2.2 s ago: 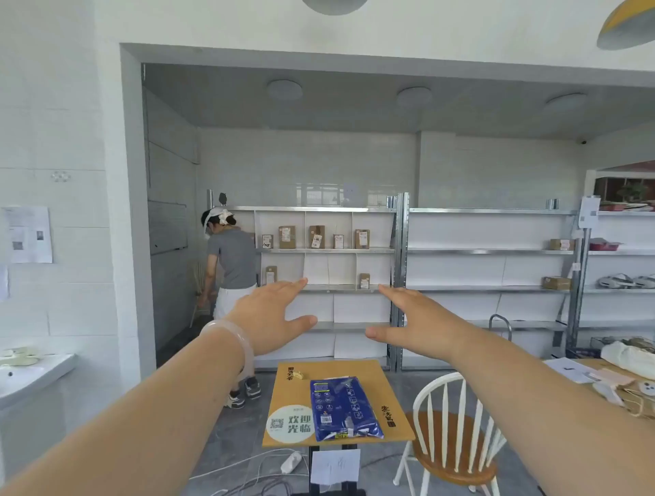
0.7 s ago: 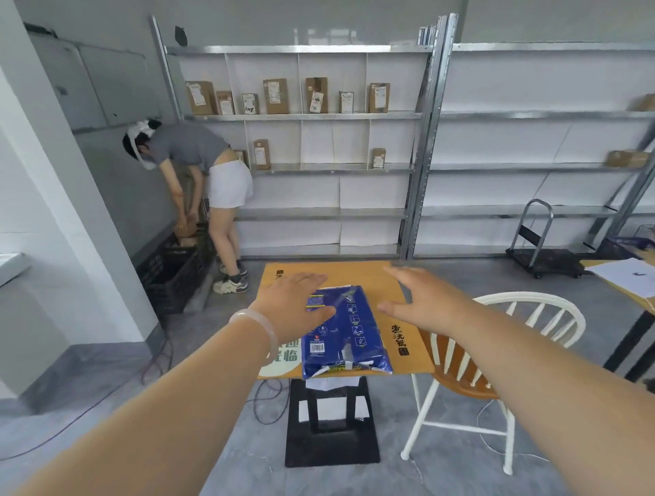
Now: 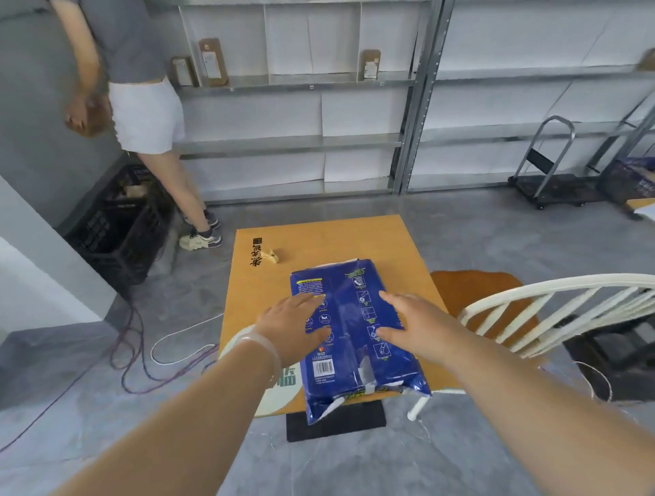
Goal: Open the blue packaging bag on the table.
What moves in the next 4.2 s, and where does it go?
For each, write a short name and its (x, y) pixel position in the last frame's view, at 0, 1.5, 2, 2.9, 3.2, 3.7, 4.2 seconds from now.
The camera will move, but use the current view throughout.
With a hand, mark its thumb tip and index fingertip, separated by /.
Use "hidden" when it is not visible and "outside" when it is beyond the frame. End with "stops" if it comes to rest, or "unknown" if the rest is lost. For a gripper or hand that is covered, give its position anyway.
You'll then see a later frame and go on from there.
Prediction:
left hand: (329, 326)/(322, 290) (339, 366)/(326, 323) stops
right hand: (374, 328)/(379, 286) (346, 333)/(345, 327) (348, 332)/(347, 333) (375, 403)/(371, 396) (394, 441)/(387, 434) outside/(398, 488) (390, 437)/(393, 437)

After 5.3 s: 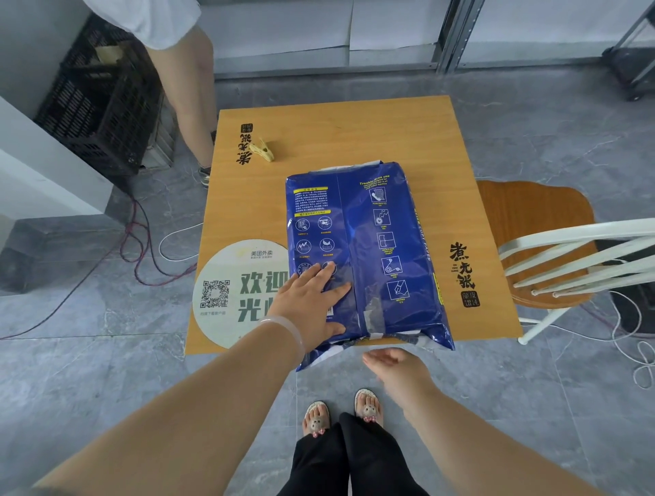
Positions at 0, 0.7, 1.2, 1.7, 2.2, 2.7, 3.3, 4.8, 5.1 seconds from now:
left hand: (346, 320)/(350, 274) (355, 330)/(351, 282) (353, 330)/(353, 286) (354, 331)/(356, 276) (358, 329)/(357, 275) (358, 328)/(357, 275) (358, 329)/(357, 275) (356, 330)/(359, 273) (355, 335)/(349, 276)
right hand: (362, 353)/(367, 354) (371, 335)/(374, 296) (375, 336)/(375, 300) (374, 304)/(371, 278) (376, 292)/(375, 282) (377, 281)/(377, 278) (383, 316)/(385, 322) (397, 320)/(385, 304) (383, 349)/(379, 297)

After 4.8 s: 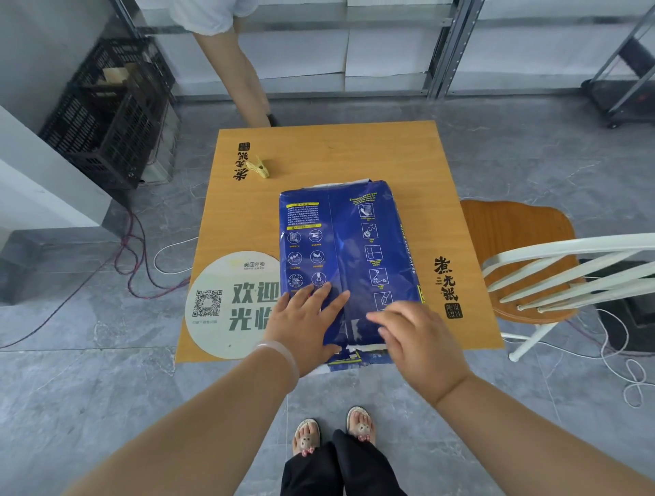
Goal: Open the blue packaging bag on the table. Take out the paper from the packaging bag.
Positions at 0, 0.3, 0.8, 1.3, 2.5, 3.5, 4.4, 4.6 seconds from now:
blue paper packaging bag: (347, 269) (348, 267) (346, 260) stops
left hand: (343, 339)/(346, 284) (342, 344)/(337, 287) (327, 318)/(325, 268) (293, 316)/(294, 313) (279, 353)/(288, 338) (288, 351)/(290, 339) (283, 354)/(291, 348) (289, 355)/(298, 353)
right hand: (381, 328)/(370, 313) (370, 359)/(366, 308) (397, 306)/(397, 268) (430, 303)/(408, 291) (434, 336)/(414, 308) (423, 318)/(415, 320) (418, 326)/(422, 326) (422, 340)/(427, 339)

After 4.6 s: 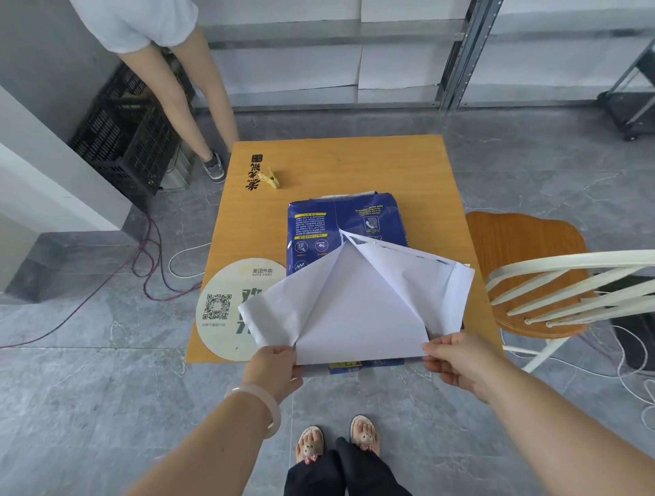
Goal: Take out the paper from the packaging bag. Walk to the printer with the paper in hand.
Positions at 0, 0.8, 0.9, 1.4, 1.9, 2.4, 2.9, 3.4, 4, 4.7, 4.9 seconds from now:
stack of white paper: (358, 317) (361, 325) (361, 326) (363, 330) (355, 381) outside outside hidden hidden hidden hidden
left hand: (292, 358)/(300, 357) (307, 360)/(305, 359) (309, 360)/(306, 360) (308, 345)/(305, 347) (300, 384)/(306, 382) outside/(282, 492) outside unknown
right hand: (422, 349)/(426, 348) (417, 348)/(424, 347) (418, 348)/(423, 348) (414, 336)/(412, 341) (419, 387)/(414, 377) outside outside unknown

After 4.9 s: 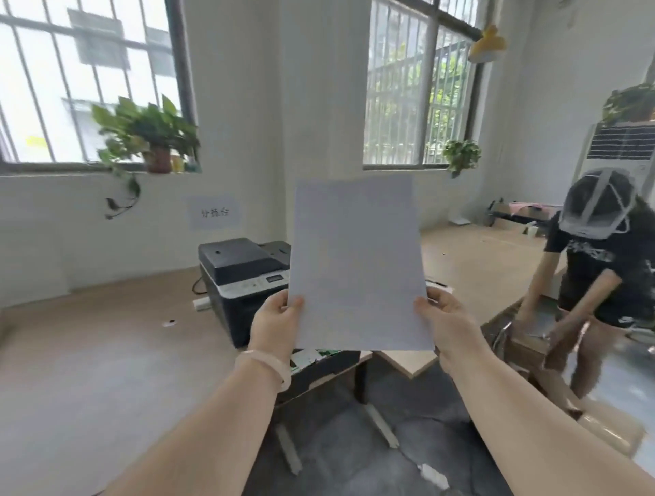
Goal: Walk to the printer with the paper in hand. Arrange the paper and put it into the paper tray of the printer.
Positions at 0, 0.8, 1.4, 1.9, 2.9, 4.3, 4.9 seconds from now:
stack of white paper: (359, 264) (192, 273) (187, 302) (205, 313) (189, 336) (197, 326) (198, 347)
left hand: (299, 294)/(308, 291) (138, 312)/(150, 302) (144, 332)/(149, 326) (176, 345)/(177, 341) (172, 356)/(173, 353) (143, 333)/(147, 342) (166, 363)/(165, 362)
right hand: (416, 294)/(408, 288) (247, 290)/(243, 285) (226, 298)/(224, 298) (228, 305)/(225, 303) (207, 345)/(204, 341) (224, 317)/(223, 318) (225, 344)/(223, 343)

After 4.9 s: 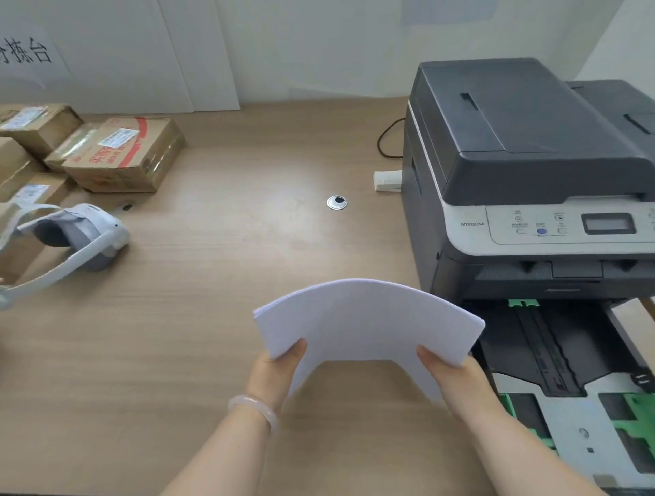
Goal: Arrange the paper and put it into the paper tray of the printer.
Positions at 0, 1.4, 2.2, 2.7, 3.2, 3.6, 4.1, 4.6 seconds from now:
stack of white paper: (366, 329) (358, 268) (372, 312) (362, 310) (360, 282) (374, 315) (579, 492) outside
left hand: (306, 337)/(306, 333) (272, 304)/(289, 296) (337, 333)/(341, 335) (334, 335)/(334, 330) (327, 311)/(328, 311) (336, 327)/(339, 303) (503, 467)/(498, 470) (618, 456)/(616, 450)
right hand: (419, 347)/(416, 347) (391, 279)/(389, 269) (406, 335)/(399, 331) (399, 344)/(394, 341) (404, 315)/(400, 303) (455, 294)/(437, 305) outside/(643, 476) outside

